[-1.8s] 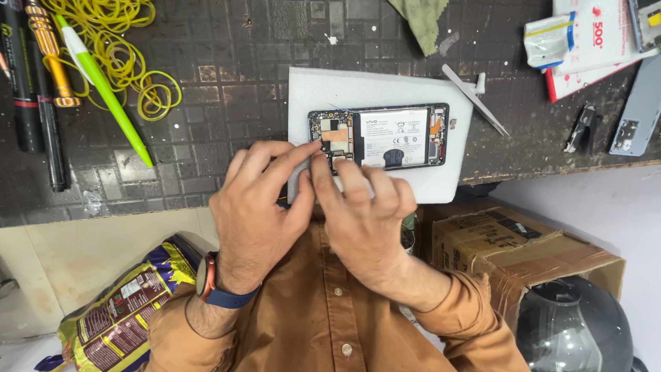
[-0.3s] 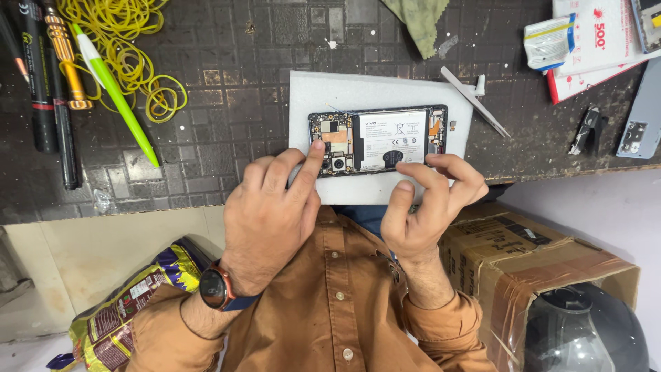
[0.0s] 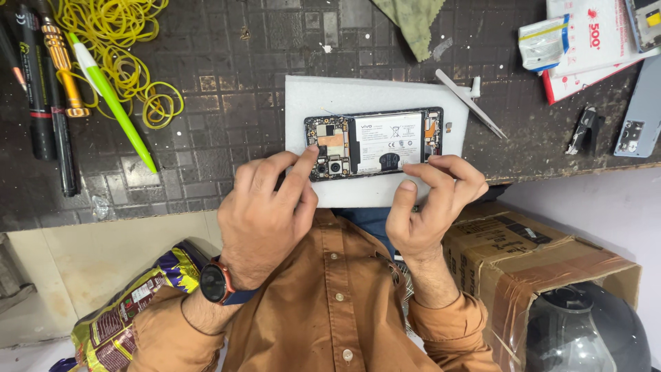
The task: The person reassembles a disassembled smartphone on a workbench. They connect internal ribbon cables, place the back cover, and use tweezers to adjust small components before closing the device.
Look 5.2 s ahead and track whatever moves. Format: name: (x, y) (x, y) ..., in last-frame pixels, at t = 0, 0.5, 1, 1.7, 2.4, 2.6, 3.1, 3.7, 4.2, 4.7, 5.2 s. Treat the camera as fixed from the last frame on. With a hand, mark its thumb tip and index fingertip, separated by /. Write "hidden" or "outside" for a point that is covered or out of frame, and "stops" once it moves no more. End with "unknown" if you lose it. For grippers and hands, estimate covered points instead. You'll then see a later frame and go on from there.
opened smartphone: (374, 144) (376, 142) (377, 141) (379, 139) (377, 124) (385, 126) (403, 151) (402, 164) (401, 167) (399, 169) (411, 193)
left hand: (302, 179)/(312, 147) (304, 172)/(310, 151) (305, 181)/(315, 151) (297, 177)/(313, 149) (297, 152)/(305, 119) (309, 137)/(319, 110) (389, 143)/(378, 108) (392, 143)/(375, 111) (390, 138)/(372, 119) (390, 138)/(368, 122) (380, 197)/(371, 137)
right hand: (408, 183)/(411, 168) (410, 181)/(413, 167) (409, 179)/(412, 167) (384, 180)/(406, 103) (384, 151)/(393, 114) (391, 144)/(403, 113) (466, 164)/(435, 162) (466, 181)/(426, 178) (463, 185)/(425, 181) (461, 182)/(422, 181) (422, 196)/(445, 192)

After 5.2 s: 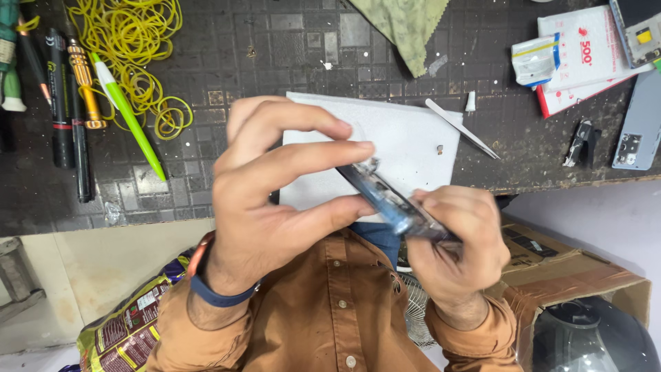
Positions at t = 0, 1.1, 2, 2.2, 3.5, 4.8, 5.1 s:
opened smartphone: (398, 202) (424, 209) (412, 204) (396, 187) (377, 157) (373, 150) (373, 150)
left hand: (366, 205)/(355, 151) (334, 217)/(356, 200) (325, 204)/(349, 197) (300, 179)/(310, 158) (294, 160)/(283, 136) (288, 149)/(284, 141) (284, 150)/(280, 142)
right hand: (413, 205)/(433, 201) (433, 222)/(422, 234) (425, 216)/(415, 226) (401, 199)/(398, 202) (379, 201)/(379, 168) (402, 187)/(452, 158) (490, 178)/(518, 168)

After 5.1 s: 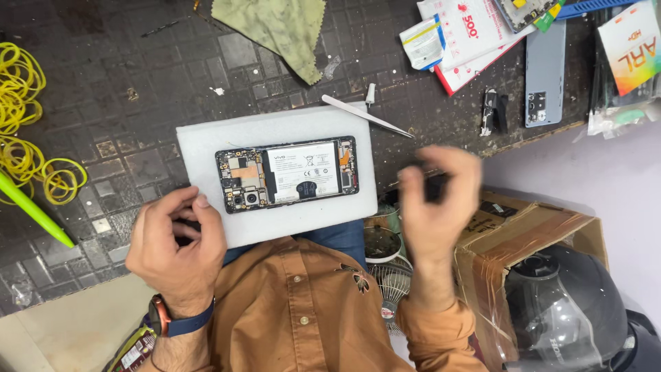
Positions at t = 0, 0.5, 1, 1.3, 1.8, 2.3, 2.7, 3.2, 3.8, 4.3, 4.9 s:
opened smartphone: (287, 175) (287, 175) (287, 175) (287, 175) (287, 175) (287, 175) (297, 169) (294, 173) (290, 167) (275, 179) (275, 179)
black motherboard cover plate: (494, 112) (494, 112) (495, 111) (497, 109) (519, 110) (463, 118) (467, 112) stops
tiny black phone component: hidden hidden hidden hidden hidden hidden hidden hidden (393, 189) (302, 270) (292, 283)
left hand: (197, 196)/(189, 190) (196, 194)/(190, 192) (193, 193)/(188, 192) (195, 192)/(189, 190) (198, 192)/(192, 190) (294, 212)/(249, 166) (333, 198)/(329, 130) (330, 204)/(316, 128) (329, 196)/(316, 143) (297, 277)/(293, 263) (288, 291)/(279, 281)
right hand: (409, 169)/(430, 154) (551, 137)/(570, 122) (481, 124)/(502, 116) (491, 120)/(501, 118) (533, 116)/(536, 115) (485, 119)/(497, 111) (379, 154)/(379, 129) (351, 153)/(350, 134) (390, 186)/(408, 186) (303, 269)/(312, 267) (297, 283)/(300, 271)

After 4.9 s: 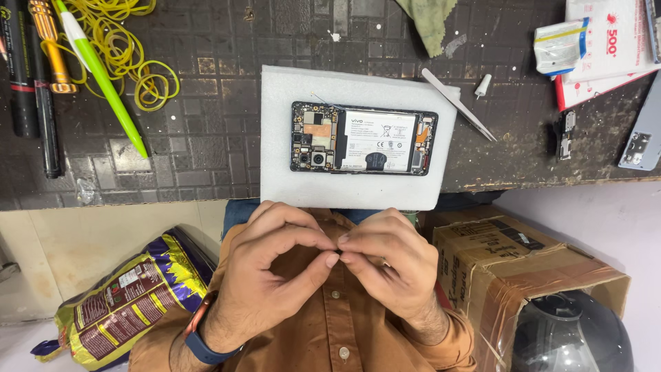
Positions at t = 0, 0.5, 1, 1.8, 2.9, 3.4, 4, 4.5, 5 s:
tiny black phone component: (338, 250) (336, 243) (336, 239) (327, 160) (325, 165) (327, 160) (329, 157) (328, 165) (332, 164)
left hand: (332, 258)/(326, 245) (328, 249)/(324, 239) (328, 244)/(329, 237) (316, 178)/(286, 135) stops
right hand: (340, 252)/(351, 241) (337, 245)/(349, 231) (344, 242)/(348, 231) (336, 163)/(335, 154) (331, 170)/(332, 156) (331, 164)/(336, 153) (330, 164)/(338, 151) (331, 172)/(331, 155) (331, 173)/(341, 153)

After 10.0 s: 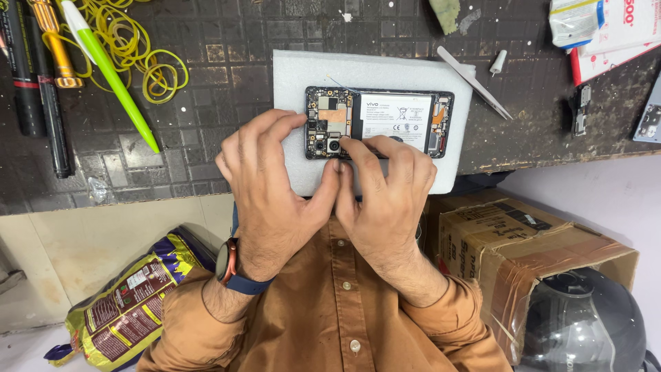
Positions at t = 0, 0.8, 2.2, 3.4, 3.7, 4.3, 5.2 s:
opened smartphone: (379, 124) (377, 126) (373, 126) (372, 123) (374, 123) (374, 126) (373, 107)
left hand: (330, 163)/(296, 117) (330, 162)/(296, 113) (331, 156)/(296, 113) (327, 156)/(295, 110) (328, 156)/(296, 111) (333, 166)/(298, 112) (326, 140)/(294, 91)
right hand: (345, 167)/(349, 140) (352, 155)/(355, 142) (348, 153)/(353, 144) (348, 160)/(345, 136) (347, 171)/(343, 137) (353, 167)/(353, 139) (364, 153)/(427, 115)

